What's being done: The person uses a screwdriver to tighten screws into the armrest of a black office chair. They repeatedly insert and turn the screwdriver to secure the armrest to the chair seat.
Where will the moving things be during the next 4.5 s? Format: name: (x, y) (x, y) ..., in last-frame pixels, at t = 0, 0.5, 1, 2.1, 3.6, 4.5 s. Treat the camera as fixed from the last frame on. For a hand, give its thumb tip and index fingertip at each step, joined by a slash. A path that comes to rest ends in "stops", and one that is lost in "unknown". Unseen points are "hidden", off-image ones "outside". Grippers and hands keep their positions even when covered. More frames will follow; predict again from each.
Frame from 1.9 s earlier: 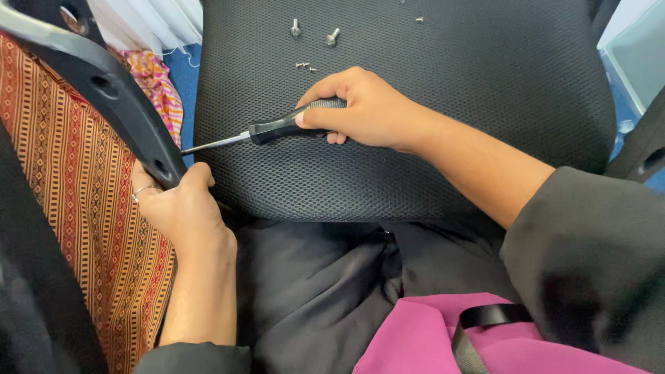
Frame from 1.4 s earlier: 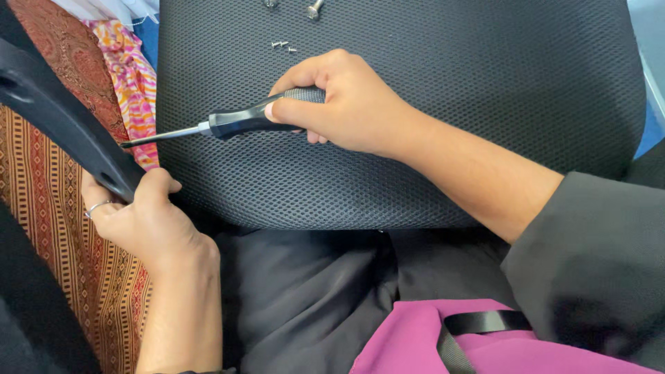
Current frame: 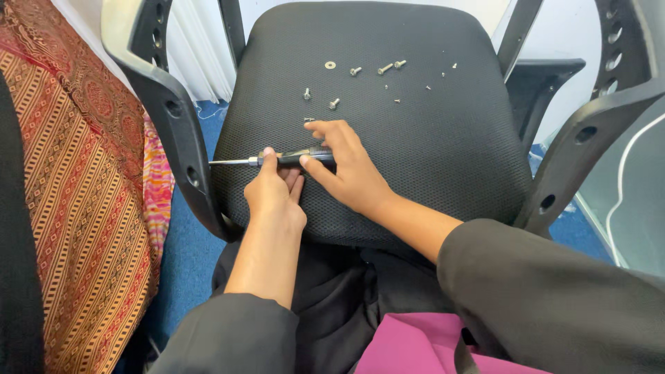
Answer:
black-handled screwdriver: (276, 160) (274, 154) (276, 150) (277, 148) (271, 146) (282, 146)
left hand: (266, 149)/(283, 154) (263, 145)/(287, 154) (256, 145)/(284, 150) (256, 141)/(280, 143) (270, 136)/(288, 145) (286, 155)/(283, 132)
right hand: (304, 161)/(309, 128) (310, 162)/(309, 132) (320, 146)/(321, 129) (317, 134)/(325, 137) (309, 136)/(323, 118) (319, 119)/(322, 136)

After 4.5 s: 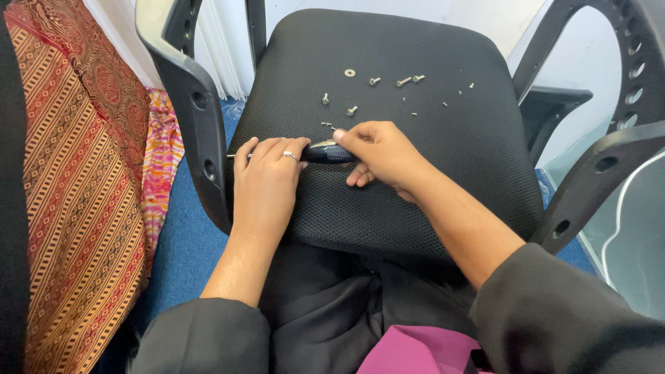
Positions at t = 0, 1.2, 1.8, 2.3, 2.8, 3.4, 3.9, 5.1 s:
left hand: (304, 163)/(305, 141) (301, 163)/(306, 144) (290, 155)/(304, 140) (294, 156)/(304, 134) (292, 152)/(304, 134) (295, 152)/(306, 131) (294, 147)/(305, 126) (294, 147)/(304, 126)
right hand: (341, 130)/(340, 147) (331, 143)/(341, 132) (328, 155)/(336, 129) (331, 150)/(339, 131) (330, 145)/(337, 141) (332, 136)/(339, 137) (334, 130)/(344, 126) (335, 125)/(345, 116)

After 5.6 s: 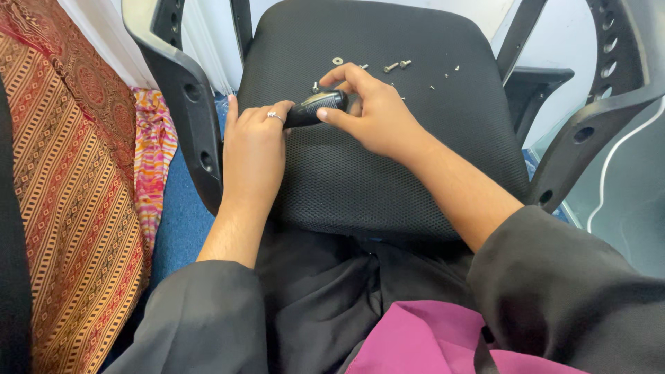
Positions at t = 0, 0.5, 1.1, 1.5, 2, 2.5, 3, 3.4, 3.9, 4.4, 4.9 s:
left hand: (284, 129)/(290, 104) (286, 129)/(289, 104) (286, 126)/(289, 99) (286, 124)/(294, 101) (291, 127)/(293, 103) (294, 129)/(292, 105) (295, 126)/(291, 104) (296, 127)/(294, 105) (298, 130)/(295, 110) stops
right hand: (319, 110)/(325, 87) (319, 108)/(318, 87) (315, 104)/(321, 83) (316, 102)/(331, 100) (320, 91)/(329, 98) (324, 87)/(337, 89) (331, 108)/(322, 86) (322, 103)/(325, 92) (327, 99)/(336, 104) (329, 93)/(334, 88) (329, 100)/(331, 82)

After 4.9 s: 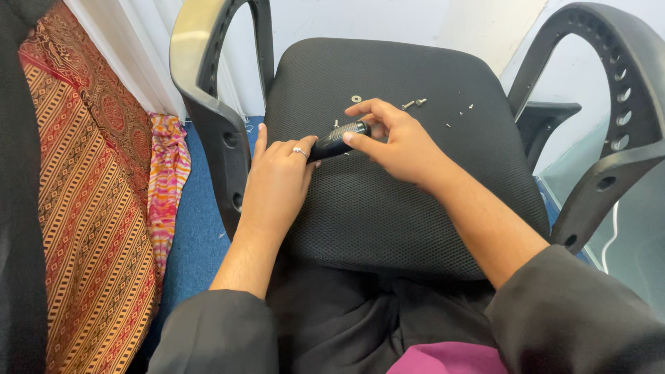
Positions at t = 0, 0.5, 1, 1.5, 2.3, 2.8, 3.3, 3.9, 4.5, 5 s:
black-handled screwdriver: (313, 152) (313, 148) (312, 148) (314, 153) (314, 151) (314, 149) (318, 147) (318, 136) stops
right hand: (347, 135)/(349, 116) (353, 141)/(344, 119) (348, 144)/(346, 123) (346, 126)/(350, 137) (352, 130)/(351, 126) (351, 146)/(345, 118) (346, 140)/(343, 122) (345, 112)/(348, 105) (351, 122)/(347, 98) (353, 109)/(359, 116)

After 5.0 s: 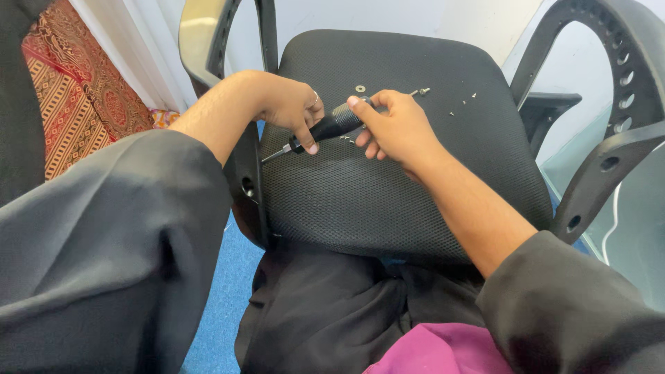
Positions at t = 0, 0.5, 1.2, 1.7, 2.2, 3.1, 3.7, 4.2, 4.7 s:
left hand: (310, 154)/(312, 137) (310, 155)/(318, 147) (311, 161)/(309, 150) (316, 159)/(305, 150) (317, 158)/(312, 149) (317, 159)/(319, 150) (317, 160)/(318, 149) (318, 156)/(329, 145) (319, 154)/(329, 140)
right hand: (354, 104)/(359, 112) (345, 111)/(354, 111) (362, 109)/(368, 121) (360, 115)/(366, 105) (360, 120)/(356, 104) (356, 117)/(362, 107) (350, 119)/(354, 111) (359, 112)/(365, 104) (356, 112)/(365, 103)

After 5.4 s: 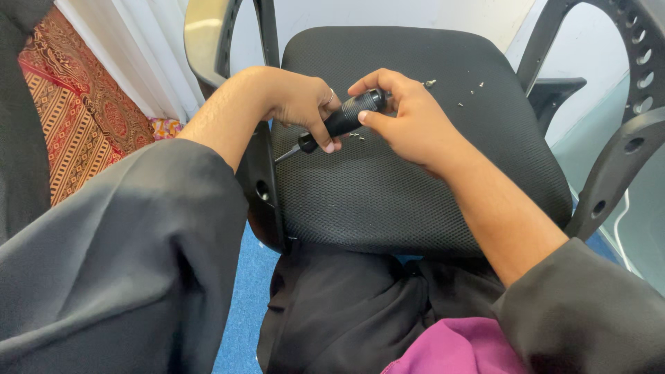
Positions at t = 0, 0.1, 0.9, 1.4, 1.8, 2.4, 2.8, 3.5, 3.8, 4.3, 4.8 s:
right hand: (358, 117)/(353, 94) (361, 118)/(355, 88) (367, 96)/(376, 82) (368, 100)/(366, 85) (367, 104)/(365, 88) (363, 118)/(355, 95) (361, 108)/(358, 101) (357, 108)/(355, 98) (363, 101)/(372, 93) (368, 106)/(364, 89) (364, 115)/(357, 98)

